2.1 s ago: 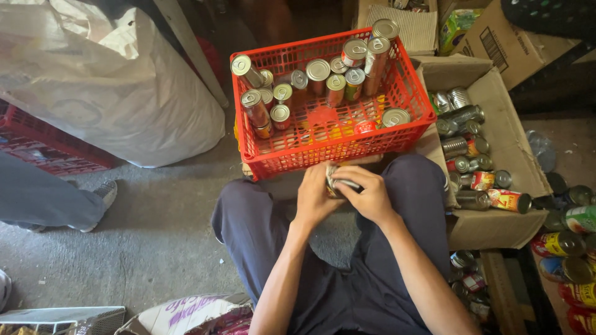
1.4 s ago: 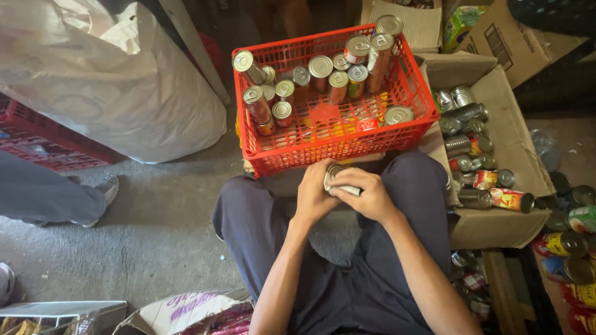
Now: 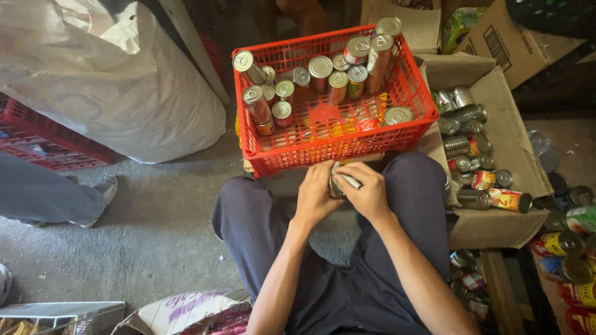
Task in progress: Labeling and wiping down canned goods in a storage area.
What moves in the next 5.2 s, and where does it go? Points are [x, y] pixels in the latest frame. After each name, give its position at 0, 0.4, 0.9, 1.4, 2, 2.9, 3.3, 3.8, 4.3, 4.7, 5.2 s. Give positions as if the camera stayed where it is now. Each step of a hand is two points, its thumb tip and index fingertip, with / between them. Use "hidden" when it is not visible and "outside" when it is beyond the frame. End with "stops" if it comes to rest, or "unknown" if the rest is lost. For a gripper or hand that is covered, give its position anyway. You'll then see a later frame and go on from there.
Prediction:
short can with green and orange label: [336, 184] [335, 185] [336, 186] [336, 183] [334, 183] [329, 180] [337, 188] [335, 184] [393, 187] [492, 160] [495, 154]
small white wiping cloth: [342, 175] [338, 181] [342, 186] [342, 187] [342, 178] [333, 185] [335, 173] [354, 162] [431, 166] [488, 168] [477, 158]
left hand: [341, 200]/[336, 164] [341, 199]/[335, 165] [337, 198]/[336, 164] [340, 199]/[335, 163] [337, 202]/[334, 163] [332, 196]/[327, 160] [350, 208]/[339, 172] [328, 179]/[340, 167] [364, 190]/[371, 169] [369, 191]/[376, 189] [368, 189]/[375, 189]
right hand: [336, 176]/[335, 171] [334, 183]/[331, 178] [336, 183]/[334, 180] [336, 184]/[335, 180] [338, 177]/[337, 173] [334, 188]/[331, 183] [336, 180]/[333, 175] [364, 160]/[361, 155] [376, 198]/[382, 183] [462, 169]/[509, 151] [463, 156]/[482, 145]

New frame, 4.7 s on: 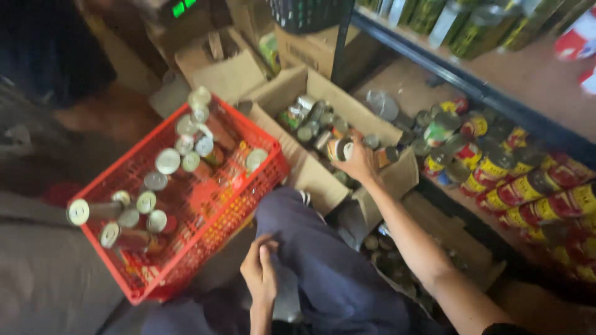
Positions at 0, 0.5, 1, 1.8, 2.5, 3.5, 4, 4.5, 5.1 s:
short can with green and orange label: [339, 149] [340, 141] [336, 155] [327, 185] stops
small white wiping cloth: [348, 150] [338, 146] [224, 128] [238, 238] [220, 256] hidden hidden hidden hidden
ribbed silver can: [204, 119] [204, 119] [204, 119] [246, 234] [239, 249] [243, 246] [247, 246] [243, 243] [233, 251]
left hand: [262, 247]/[272, 237] [262, 245]/[272, 237] [264, 248]/[266, 240] [218, 245]/[225, 230] [213, 250]/[223, 241] [212, 246]/[234, 243] [219, 243]/[235, 239] [218, 242]/[238, 238] [214, 246]/[234, 248]
right hand: [333, 163]/[351, 130] [328, 152]/[335, 134] [208, 142]/[208, 104] [230, 235]/[217, 232] [225, 266]/[210, 239] [228, 267]/[214, 237] [231, 266]/[220, 237] [229, 265]/[221, 233] [223, 275]/[213, 243]

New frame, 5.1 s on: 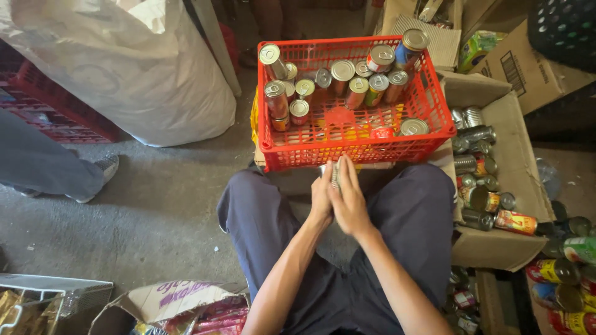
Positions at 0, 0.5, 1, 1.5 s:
ribbed silver can: [332, 178] [341, 183] stops
left hand: [334, 161]/[341, 176] [337, 158]/[348, 170] [344, 158]/[354, 170] [341, 167]/[346, 168]
right hand: [329, 187]/[341, 159] [341, 187]/[350, 159] [345, 182]/[355, 156] [354, 175]/[363, 153]

